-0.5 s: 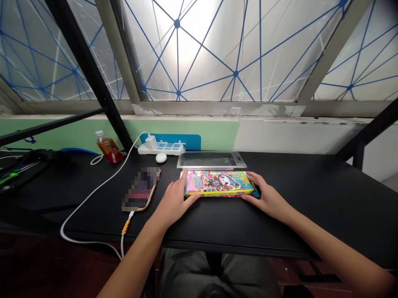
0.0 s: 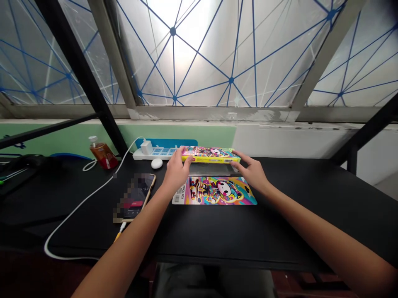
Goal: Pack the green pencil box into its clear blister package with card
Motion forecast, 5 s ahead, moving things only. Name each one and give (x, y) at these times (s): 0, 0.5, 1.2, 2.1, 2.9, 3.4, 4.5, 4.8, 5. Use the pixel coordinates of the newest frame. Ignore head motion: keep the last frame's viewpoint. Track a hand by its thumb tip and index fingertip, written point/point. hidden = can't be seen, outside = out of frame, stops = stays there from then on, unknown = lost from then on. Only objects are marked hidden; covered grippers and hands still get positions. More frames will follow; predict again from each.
green pencil box with cartoon lid: (210, 154) (208, 162) (207, 166) (205, 166) (198, 174) (199, 176) (200, 178) (200, 179) (206, 181)
colorful printed backing card: (215, 190) (215, 190) (215, 190) (218, 197) (248, 185) (257, 182) (271, 180) (262, 184) (257, 187)
clear plastic blister package: (210, 167) (210, 167) (210, 167) (210, 167) (199, 171) (200, 173) (204, 176) (204, 176) (210, 179)
left hand: (190, 157)/(187, 147) (191, 166)/(184, 153) (188, 165)/(183, 154) (205, 166)/(203, 159) (199, 165)/(197, 171) (204, 169)/(202, 170) (209, 175)/(205, 173) (211, 176)/(207, 172) (221, 178)/(218, 169)
right hand: (233, 164)/(232, 153) (229, 169)/(228, 158) (226, 176)/(224, 164) (214, 201)/(210, 187) (239, 171)/(245, 177) (246, 169)/(250, 174) (246, 167)/(251, 169) (238, 169)/(243, 171) (234, 170)/(238, 173)

